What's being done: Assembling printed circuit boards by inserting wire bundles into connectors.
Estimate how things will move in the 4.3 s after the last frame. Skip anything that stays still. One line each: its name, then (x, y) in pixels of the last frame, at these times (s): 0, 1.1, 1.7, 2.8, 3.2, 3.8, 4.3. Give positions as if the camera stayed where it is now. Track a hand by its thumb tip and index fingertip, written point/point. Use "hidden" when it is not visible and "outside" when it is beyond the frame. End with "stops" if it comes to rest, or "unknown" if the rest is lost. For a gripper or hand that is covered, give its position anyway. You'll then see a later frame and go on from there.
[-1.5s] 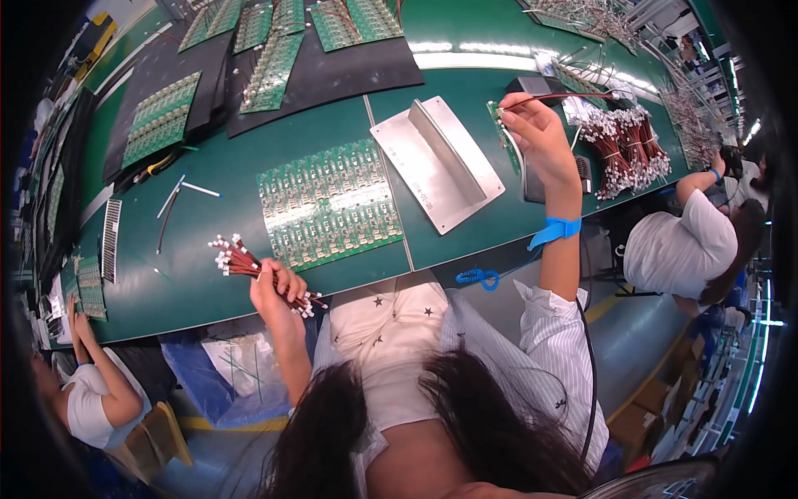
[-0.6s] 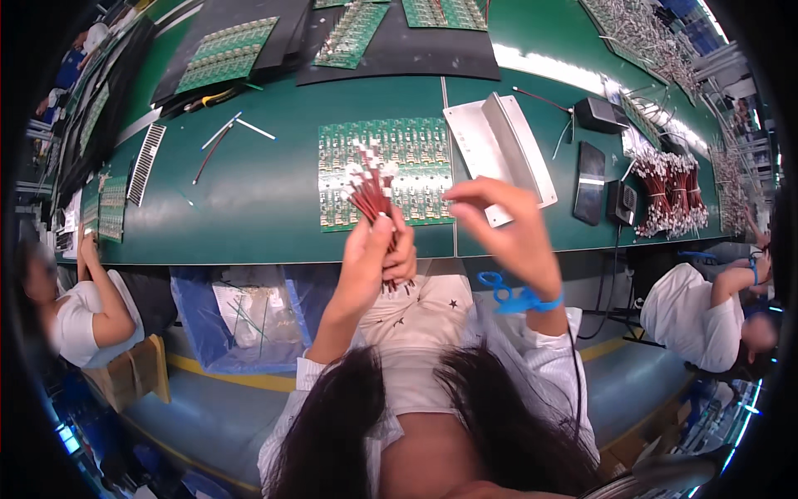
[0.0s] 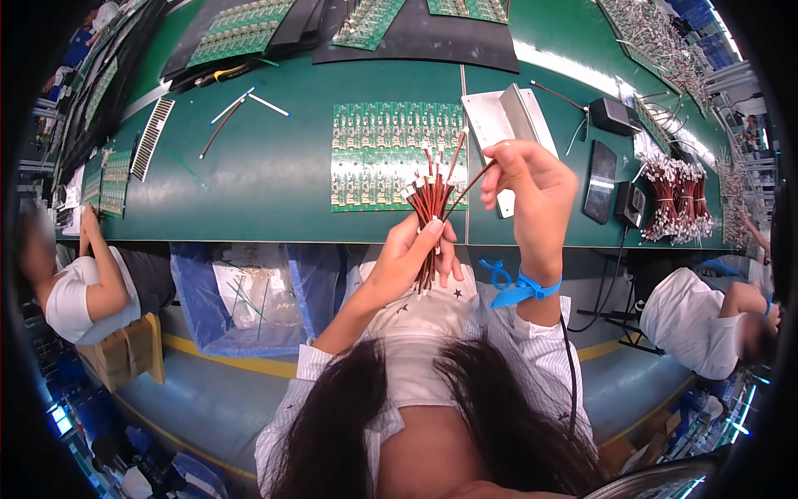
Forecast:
bundle of red and black wires: (431, 225) (423, 230) (382, 194) (362, 188) (353, 191) (362, 199) (377, 198)
red and black connector wire: (466, 190) (465, 189) (472, 219) (464, 212) (459, 207) (473, 190) (476, 168)
left hand: (436, 219)/(449, 235) (437, 236)/(450, 235) (389, 198)/(409, 191) (372, 186)/(386, 183) (374, 181)/(379, 184) (390, 188)/(391, 192) (400, 189)/(406, 192)
right hand: (500, 152)/(484, 159) (494, 149)/(477, 159) (504, 224)/(495, 218) (510, 218)/(493, 209) (504, 202)/(487, 194) (453, 197)/(449, 183) (428, 189)/(424, 184)

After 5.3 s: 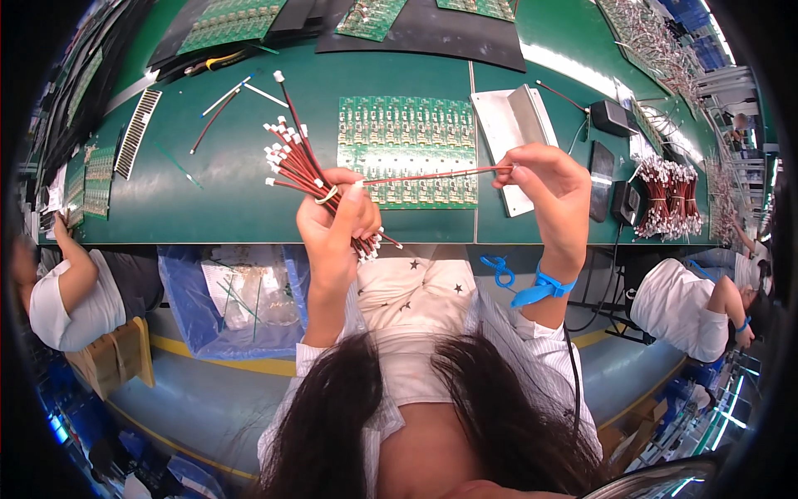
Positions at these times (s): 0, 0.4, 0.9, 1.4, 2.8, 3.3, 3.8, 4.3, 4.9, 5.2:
bundle of red and black wires: (327, 195) (325, 187) (262, 182) (332, 195) (332, 191) (330, 244) (376, 254) (321, 197) (308, 189) (334, 203)
green circuit board panel: (408, 151) (408, 151) (408, 151) (408, 151) (408, 151) (406, 135) stops
red and black connector wire: (436, 175) (442, 178) (412, 135) (396, 105) (360, 131) (354, 121) (346, 110) stops
red and black connector wire: hidden hidden hidden hidden hidden hidden (430, 221) (406, 204) (395, 163) (414, 142)
left hand: (358, 186)/(362, 177) (360, 177)/(363, 165) (271, 163)/(286, 144) (345, 184)/(347, 166) (345, 183)/(353, 167) (331, 232)/(352, 236) (377, 244)/(398, 257) (309, 180)/(336, 176) (328, 183)/(336, 182) (347, 197)/(363, 201)
right hand: (520, 172)/(512, 155) (496, 183)/(489, 169) (398, 186)/(401, 181) (369, 133)/(368, 127) (362, 144)/(361, 140) (448, 189)/(465, 150) (445, 210)/(434, 209) (438, 206)/(420, 201) (365, 181)/(357, 170) (382, 186)/(379, 185)

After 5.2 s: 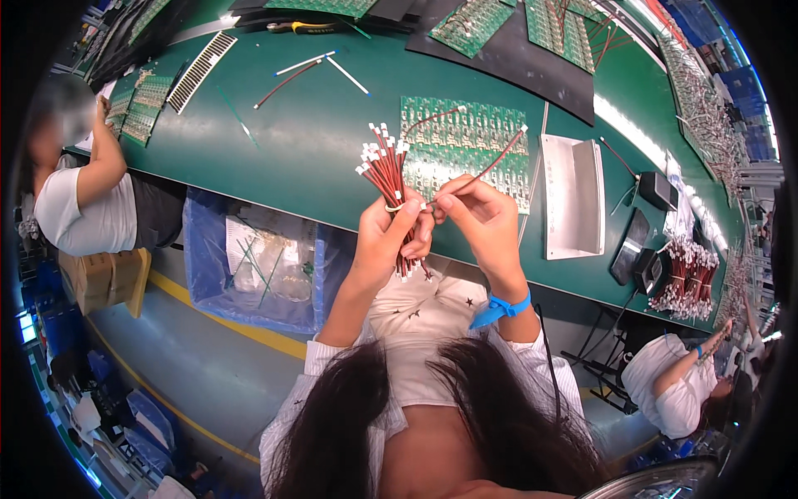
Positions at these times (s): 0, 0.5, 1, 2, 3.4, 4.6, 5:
bundle of red and black wires: (395, 203) (392, 215) (349, 204) (384, 189) (417, 209) (388, 204) (380, 201)
red and black connector wire: (487, 168) (483, 197) (438, 221) (455, 122) (445, 113) stops
red and black connector wire: hidden hidden hidden hidden (474, 185) (441, 240) (435, 239)
left hand: (411, 201)/(423, 209) (415, 213)/(418, 219) (375, 196)/(374, 198) (397, 180)/(403, 164) (420, 198)/(435, 215) (388, 181)/(406, 199) (388, 184)/(403, 200)
right hand: (446, 200)/(441, 197) (507, 191)/(502, 187) (488, 231)/(485, 225) (434, 143)/(434, 142) (512, 171)/(493, 173) (465, 260)/(455, 260) (458, 262)/(453, 262)

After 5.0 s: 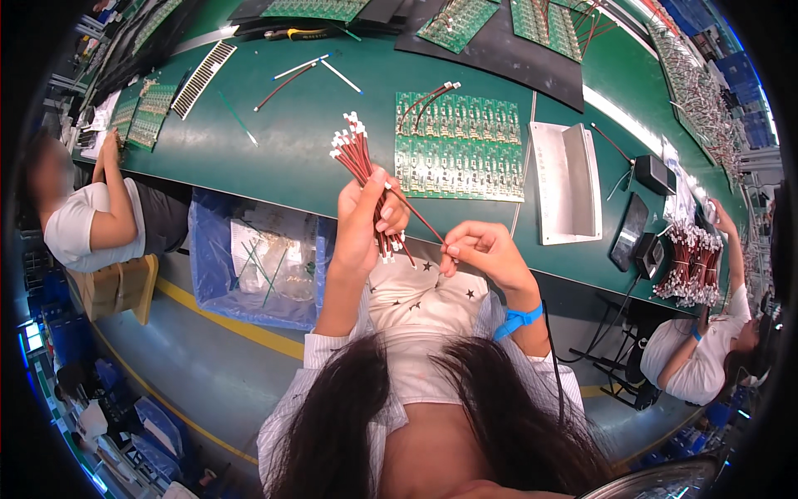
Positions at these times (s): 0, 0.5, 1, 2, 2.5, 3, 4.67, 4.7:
bundle of red and black wires: (370, 187) (355, 182) (387, 191) (380, 176) (378, 183) (389, 187) (404, 114) (402, 114)
red and black connector wire: (426, 223) (422, 218) (467, 172) (486, 135) (482, 112) (471, 146) (428, 180) (427, 180)
left hand: (377, 171)/(393, 186) (378, 166)/(381, 183) (414, 180)/(409, 193) (394, 161)/(406, 166) (391, 167)/(407, 163) (415, 180)/(418, 184) (438, 115)/(435, 125) (437, 114)/(434, 125)
right hand: (452, 248)/(447, 248) (452, 242)/(451, 242) (499, 177)/(487, 171) (443, 149)/(441, 145) (444, 137)/(444, 134) (449, 169)/(447, 167) (421, 241)/(434, 243) (419, 241)/(433, 242)

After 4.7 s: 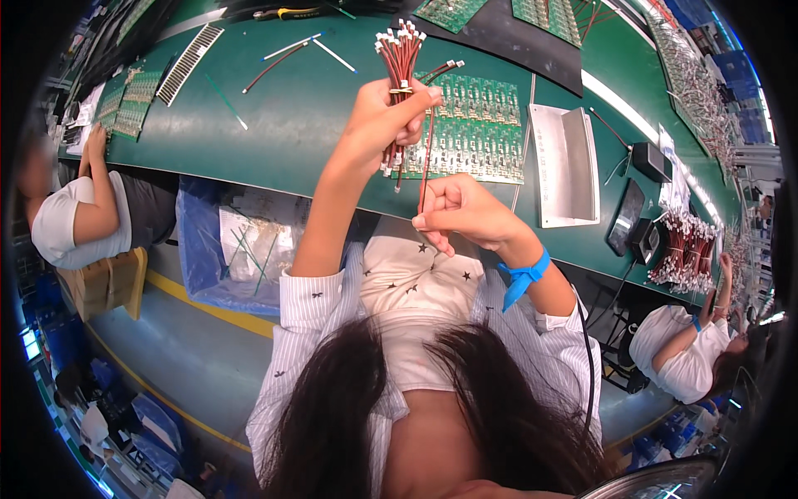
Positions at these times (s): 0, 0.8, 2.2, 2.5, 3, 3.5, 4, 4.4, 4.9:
bundle of red and black wires: (401, 91) (404, 95) (370, 160) (373, 162) (372, 164) (427, 192) (433, 193) (448, 199) (399, 170)
red and black connector wire: (428, 160) (425, 158) (460, 102) (459, 101) (450, 105) (450, 94) stops
red and black connector wire: hidden hidden hidden hidden hidden (459, 165) (508, 185) (523, 180) (463, 211)
left hand: (439, 92)/(435, 103) (451, 98)/(441, 108) (386, 144)/(397, 141) (391, 149)/(398, 142) (391, 153)/(400, 154) (434, 185)/(438, 207) (436, 181)/(450, 192) (452, 192)/(463, 206) (397, 150)/(420, 165)
right hand: (420, 222)/(434, 224) (412, 216)/(419, 211) (442, 111)/(441, 112) (440, 114)/(439, 114) (436, 117)/(439, 112) (454, 148)/(457, 172) (541, 158)/(519, 174) (568, 143)/(543, 160) (483, 238)/(481, 241)

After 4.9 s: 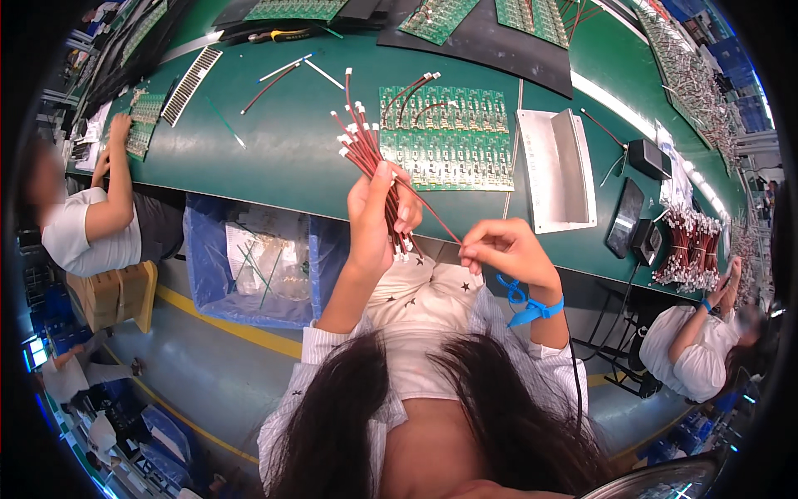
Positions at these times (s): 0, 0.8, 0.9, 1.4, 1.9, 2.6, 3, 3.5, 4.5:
bundle of red and black wires: (384, 183) (392, 183) (382, 182) (373, 152) (368, 171) (379, 174) (406, 203) (381, 183) (374, 167)
red and black connector wire: (438, 220) (464, 166) (457, 164) (423, 194) (483, 97) (449, 84) stops
red and black connector wire: hidden hidden hidden hidden hidden hidden hidden (452, 183) (421, 204)
left hand: (381, 165)/(405, 178) (406, 166)/(408, 184) (396, 162)/(399, 180) (393, 132)/(396, 142) (373, 156)/(384, 170) (388, 162)/(397, 178) (416, 204)/(419, 215) (387, 168)/(412, 169) (388, 148)/(398, 154)
right hand: (473, 247)/(471, 250) (526, 162)/(514, 168) (517, 163)/(507, 169) (450, 249)/(449, 242) (450, 125)/(453, 123) (440, 128)/(442, 124) (476, 135)/(471, 135) (508, 185)/(498, 179) (442, 233)/(436, 233)

